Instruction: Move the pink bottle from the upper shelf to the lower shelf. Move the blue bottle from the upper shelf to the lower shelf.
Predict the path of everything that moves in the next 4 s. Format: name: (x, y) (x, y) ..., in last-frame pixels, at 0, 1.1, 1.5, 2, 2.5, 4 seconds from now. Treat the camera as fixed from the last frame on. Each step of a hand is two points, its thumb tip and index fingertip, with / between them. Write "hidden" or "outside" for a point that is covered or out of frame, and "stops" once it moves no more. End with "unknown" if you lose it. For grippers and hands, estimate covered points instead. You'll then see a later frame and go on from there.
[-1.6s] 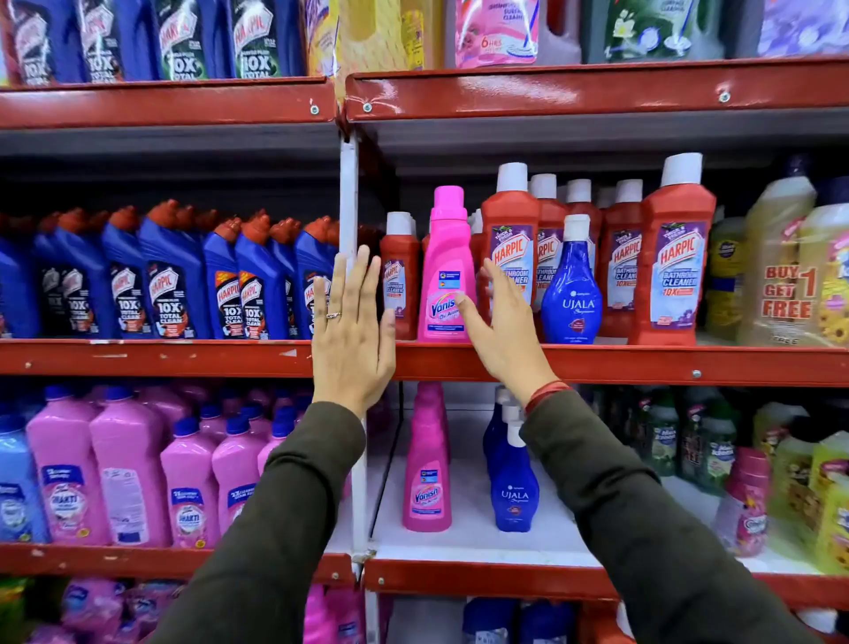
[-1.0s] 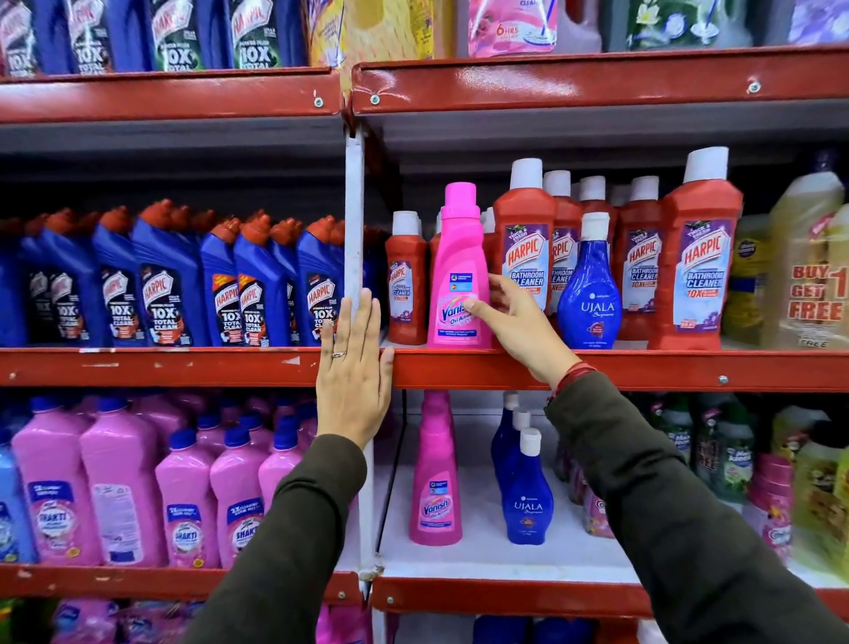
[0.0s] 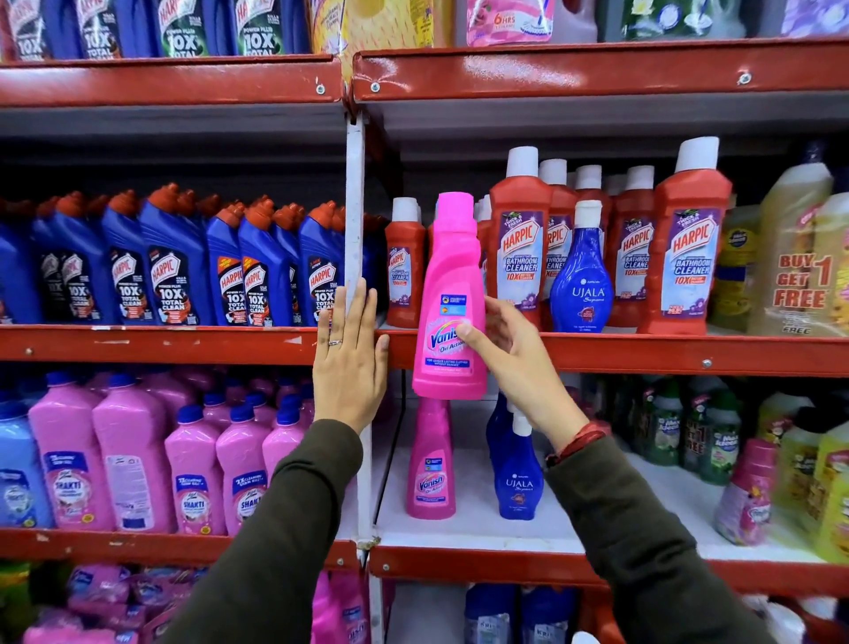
pink Vanish bottle: (451, 305) (428, 477) (431, 476) (429, 479) (437, 467) (437, 467)
blue Ujala bottle: (582, 276) (582, 276) (582, 276) (582, 276) (582, 276) (588, 259)
left hand: (378, 334)/(364, 291) (382, 517)/(363, 472) (383, 518)/(361, 474) (381, 517)/(361, 474) (427, 460)/(404, 415) (486, 339)/(469, 294)
right hand: (459, 326)/(468, 300) (435, 507)/(446, 478) (437, 506)/(449, 476) (435, 506)/(447, 477) (527, 460)/(557, 415) (597, 271)/(602, 258)

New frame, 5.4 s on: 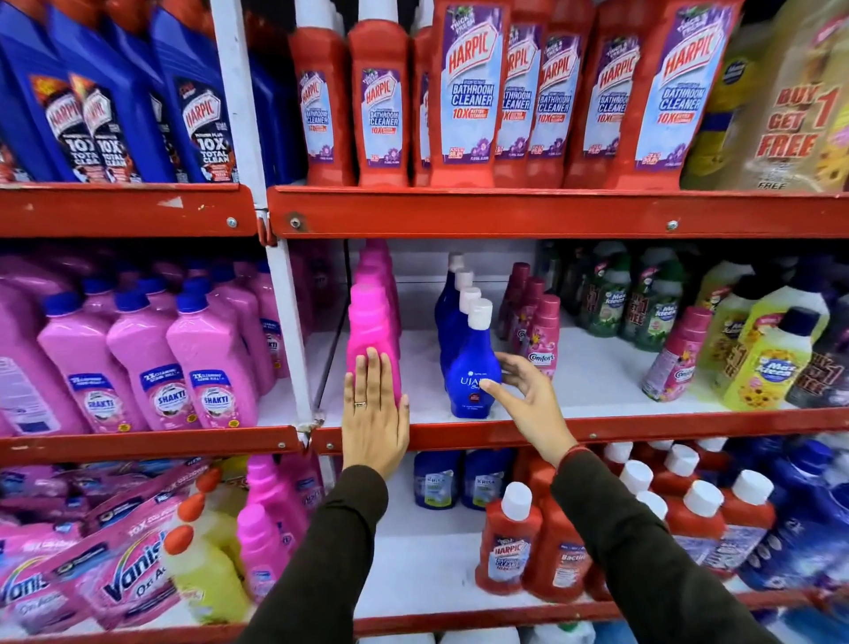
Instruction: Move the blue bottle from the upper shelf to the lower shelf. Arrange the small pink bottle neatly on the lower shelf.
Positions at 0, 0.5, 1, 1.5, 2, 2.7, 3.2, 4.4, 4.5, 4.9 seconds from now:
small pink Comfort bottle: (677, 355) (677, 355) (677, 355) (677, 355) (677, 355) (668, 353) (570, 357) (566, 365) stops
left hand: (398, 393)/(372, 350) (396, 393)/(370, 352) (396, 394)/(371, 353) (451, 394)/(430, 348) (504, 397)/(491, 351) (502, 396)/(487, 351) (502, 394)/(487, 350) (545, 403)/(528, 351) (563, 392)/(533, 342) (553, 369)/(537, 361)
right hand: (482, 382)/(488, 356) (483, 387)/(485, 361) (487, 386)/(489, 358) (515, 379)/(522, 354) (672, 358)/(718, 342) (655, 355)/(681, 345) (552, 358)/(584, 343) (607, 367)/(590, 358) (612, 366)/(580, 358) (599, 359)/(564, 358)

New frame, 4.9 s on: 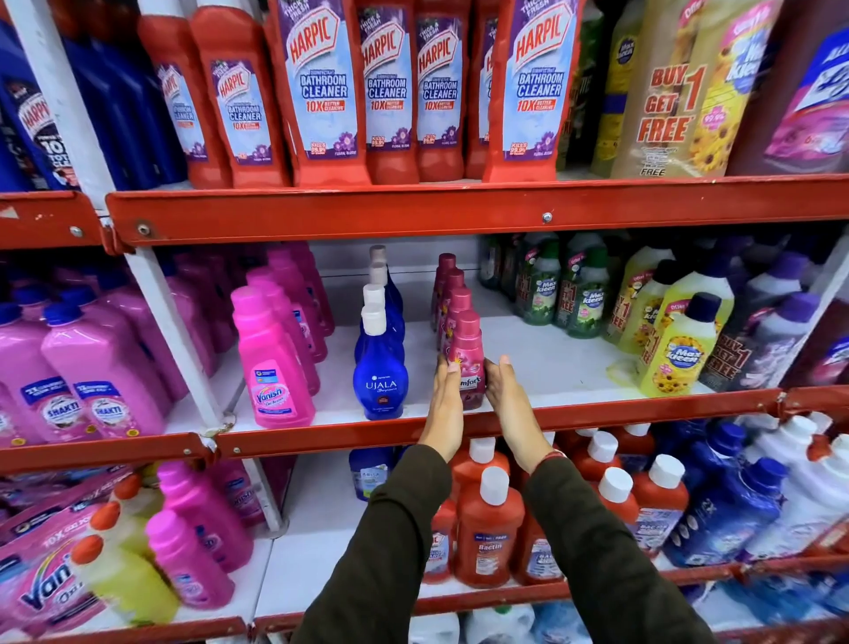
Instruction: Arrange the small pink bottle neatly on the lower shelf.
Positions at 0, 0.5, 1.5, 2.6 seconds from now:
left hand: (456, 365)/(450, 356) (457, 365)/(446, 352) (348, 369)/(364, 365) (214, 374)/(248, 363)
right hand: (494, 354)/(471, 353) (499, 359)/(479, 355) (409, 370)/(385, 368) (293, 383)/(293, 377)

